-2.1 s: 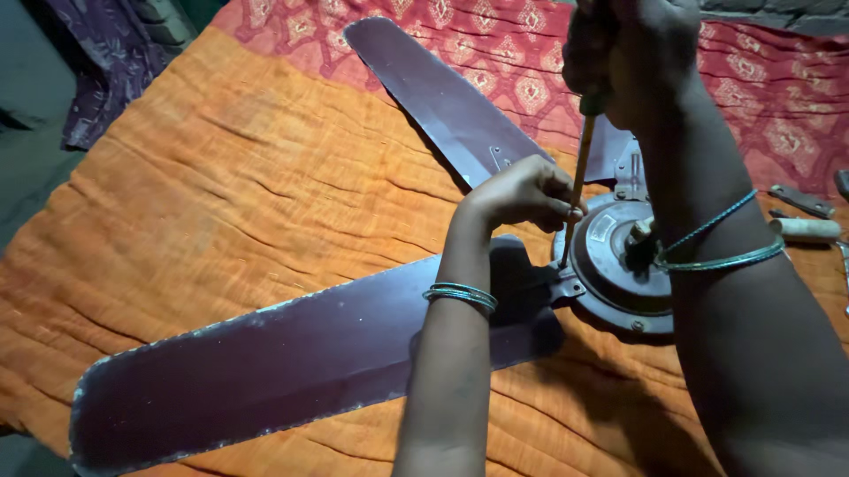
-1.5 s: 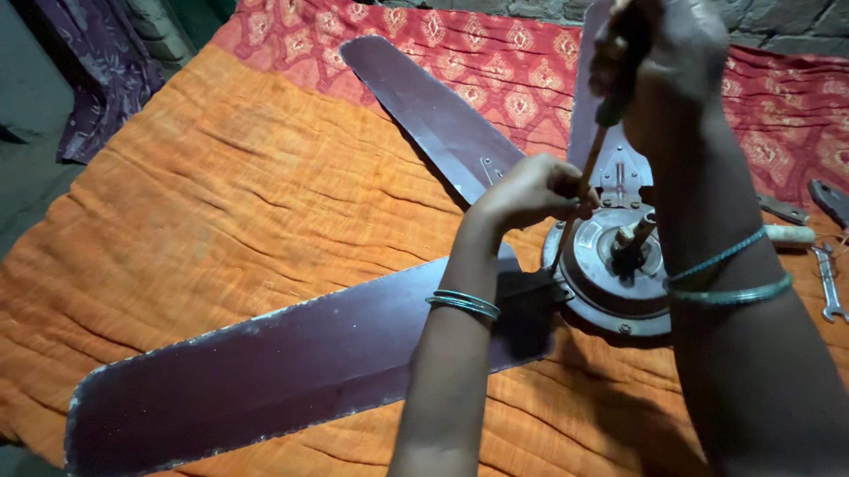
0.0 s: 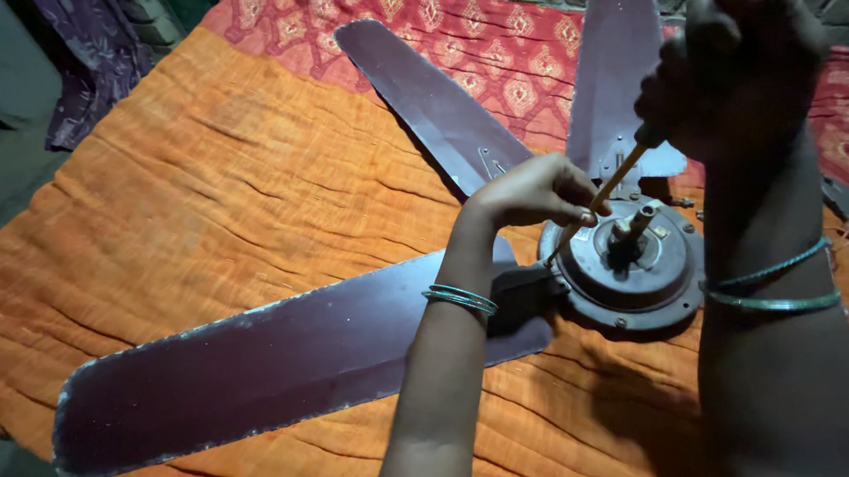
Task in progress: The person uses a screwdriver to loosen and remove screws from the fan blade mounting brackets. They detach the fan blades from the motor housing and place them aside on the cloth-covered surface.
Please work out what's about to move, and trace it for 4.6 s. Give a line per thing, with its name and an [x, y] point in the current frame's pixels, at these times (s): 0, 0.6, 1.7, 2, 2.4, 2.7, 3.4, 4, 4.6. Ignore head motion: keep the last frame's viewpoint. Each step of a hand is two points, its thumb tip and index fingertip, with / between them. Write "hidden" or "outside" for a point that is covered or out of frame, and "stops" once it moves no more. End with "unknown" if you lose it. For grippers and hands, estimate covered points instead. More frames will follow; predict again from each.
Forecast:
green-handled screwdriver with yellow shaft: [633, 156] [614, 152] [572, 177] [588, 148] [589, 167] [607, 142] [608, 147] [598, 141] [592, 169]
left hand: [593, 224]/[606, 211] [584, 217]/[593, 208] [567, 236]/[588, 223] [576, 216]/[591, 204] [572, 232]/[587, 220] [584, 213]/[593, 204] [585, 226]/[575, 211] [584, 218]/[589, 210] [575, 235]/[587, 225]
right hand: outside/[715, 64] outside/[677, 51] [603, 25]/[584, 83] outside/[599, 37] [628, 5]/[630, 75] outside/[667, 46] outside/[669, 47] outside/[629, 21] outside/[639, 84]

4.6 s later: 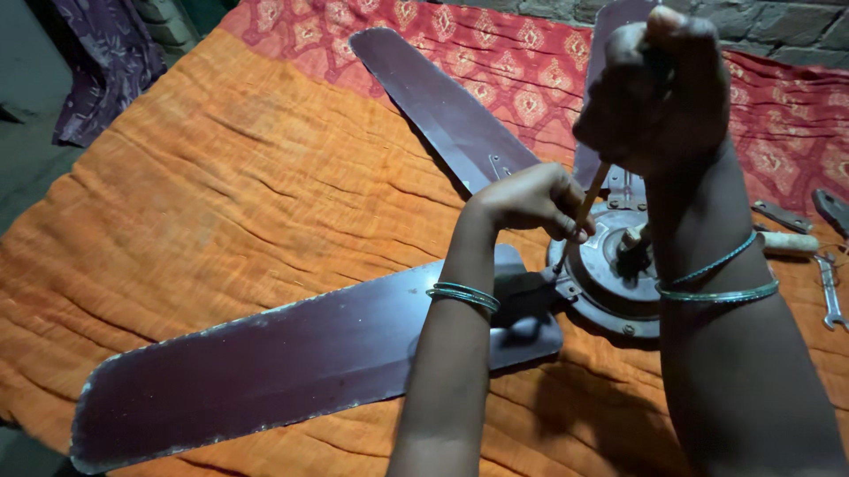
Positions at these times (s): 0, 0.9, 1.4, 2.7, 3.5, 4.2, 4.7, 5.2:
green-handled screwdriver with yellow shaft: [600, 175] [606, 159] [621, 159] [614, 156] [629, 154] [606, 141] [613, 146] [626, 152]
left hand: [579, 240]/[591, 231] [587, 231]/[591, 229] [593, 239]/[589, 231] [588, 233]/[604, 225] [594, 236]/[595, 225] [579, 233]/[586, 227] [597, 226]/[595, 218] [585, 236]/[597, 226]
right hand: [665, 9]/[650, 93] outside/[677, 59] outside/[705, 75] outside/[652, 72] outside/[676, 32] [663, 60]/[596, 97] [694, 41]/[649, 54] [729, 9]/[664, 66]

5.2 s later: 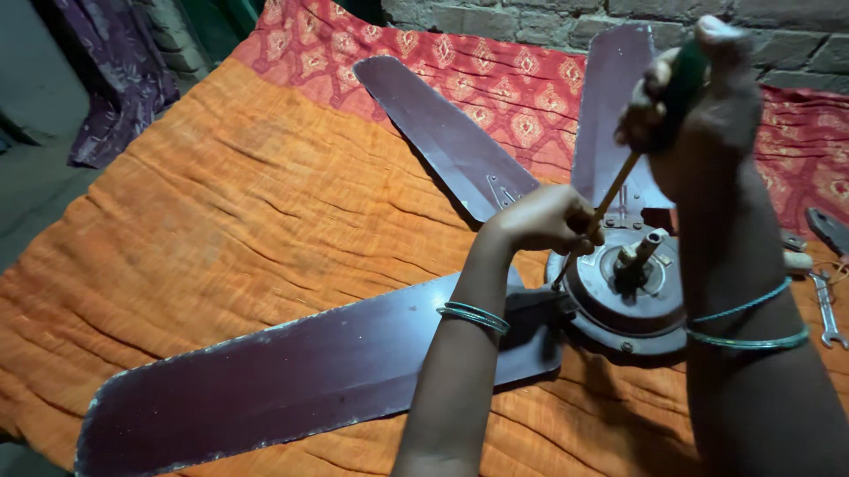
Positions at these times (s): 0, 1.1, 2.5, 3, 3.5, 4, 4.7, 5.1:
green-handled screwdriver with yellow shaft: [626, 170] [636, 176] [753, 269] [742, 275] [742, 274] [742, 275] [740, 277] [763, 281]
small metal screw: [556, 288] [557, 287] hidden hidden hidden hidden hidden [570, 238]
left hand: [589, 251]/[600, 242] [598, 265]/[577, 239] [563, 297]/[556, 282] [556, 286]/[554, 271] [561, 293]/[556, 281] [568, 290]/[560, 281] [548, 254]/[531, 262] [570, 223]/[565, 248]
right hand: [719, 35]/[660, 88] [750, 11]/[713, 40] [658, 218]/[678, 213] [652, 239]/[666, 227] [648, 236]/[662, 230] [649, 235]/[662, 230] [656, 236]/[658, 229] [693, 200]/[689, 184]

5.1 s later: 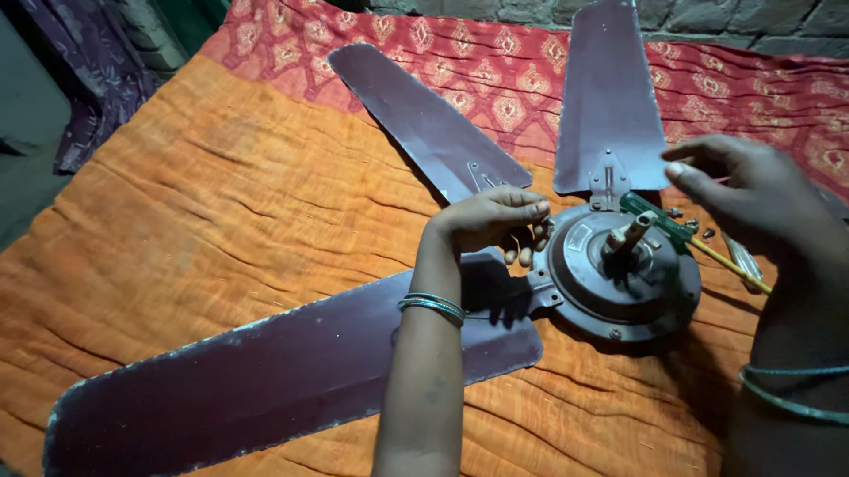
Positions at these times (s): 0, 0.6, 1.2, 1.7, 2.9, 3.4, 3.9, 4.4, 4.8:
small metal screw: [545, 220] [593, 180] [675, 144] [666, 151] [623, 139] [621, 137] [637, 136] [782, 151] [720, 216]
left hand: [544, 205]/[541, 231] [544, 223]/[532, 224] [493, 282]/[486, 267] [555, 197]/[539, 202] [615, 156]/[615, 163] [606, 134]/[607, 133] [626, 149]/[626, 139] [658, 187]/[658, 154] [671, 211]/[671, 193]
right hand: [668, 175]/[665, 159] [596, 175]/[597, 168] [682, 145]/[686, 137] [681, 142]/[682, 129] [639, 139]/[632, 130] [643, 138]/[631, 132] [650, 138]/[641, 128] [784, 153]/[782, 138] [724, 215]/[729, 203]

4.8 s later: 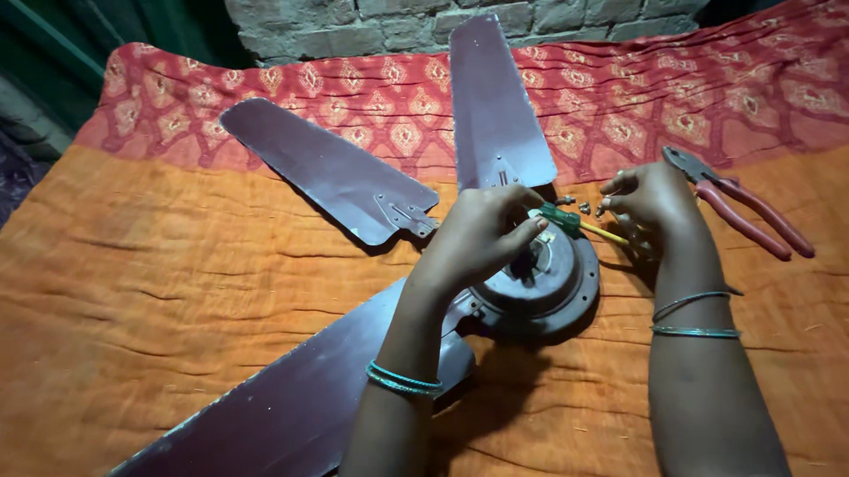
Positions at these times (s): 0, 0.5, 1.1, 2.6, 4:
maroon fan blade with chipped edges: [312, 401] [312, 401] [312, 401] [262, 170] [318, 169]
left hand: [541, 223]/[540, 205] [526, 222]/[522, 217] [403, 255]/[381, 269] [289, 152]/[260, 147] [349, 204]/[294, 200]
right hand: [608, 204]/[610, 192] [601, 192]/[604, 186] [453, 260]/[449, 237] [451, 193]/[443, 206] [392, 171]/[389, 150]

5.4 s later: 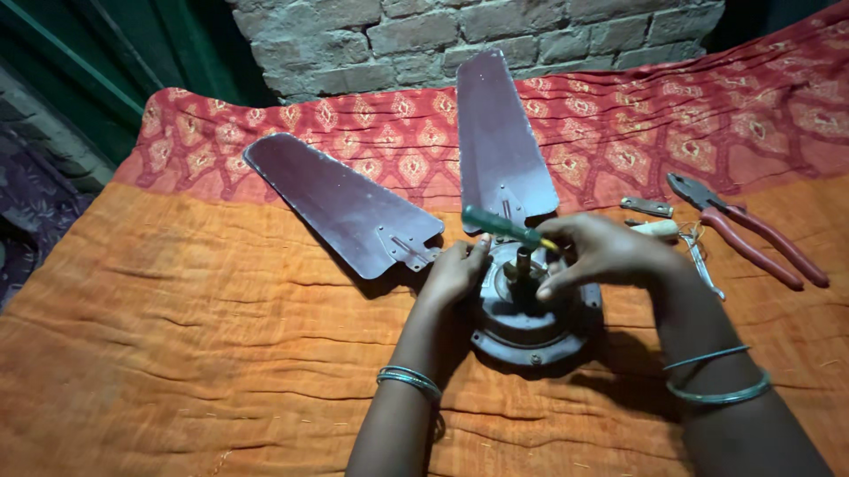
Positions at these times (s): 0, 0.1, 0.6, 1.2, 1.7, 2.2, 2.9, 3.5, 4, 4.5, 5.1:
green-handled screwdriver with yellow shaft: [564, 252] [556, 257] [594, 221] [582, 201] [597, 202] [649, 212] [565, 180] [516, 213] [516, 215] [518, 215] [527, 195]
round fan motor housing with one attached blade: [531, 299] [532, 298] [531, 300] [534, 299] [534, 303] [497, 316] [464, 319] [468, 323] stops
left hand: [488, 238]/[489, 262] [482, 246]/[498, 270] [499, 287]/[503, 245] [543, 267]/[531, 243] [535, 281]/[508, 267] [491, 301]/[459, 289] [460, 308]/[446, 289] [413, 294]/[393, 315] [400, 250]/[399, 278] [370, 249]/[371, 267] [414, 269]/[399, 294]
right hand: [541, 295]/[526, 253] [523, 294]/[520, 261] [553, 209]/[559, 219] [542, 180]/[555, 187] [566, 185]/[574, 190] [607, 234]/[626, 244] [593, 219]/[605, 222] [530, 218]/[542, 217] [528, 224]/[543, 222] [528, 225]/[543, 221] [541, 205]/[555, 206]

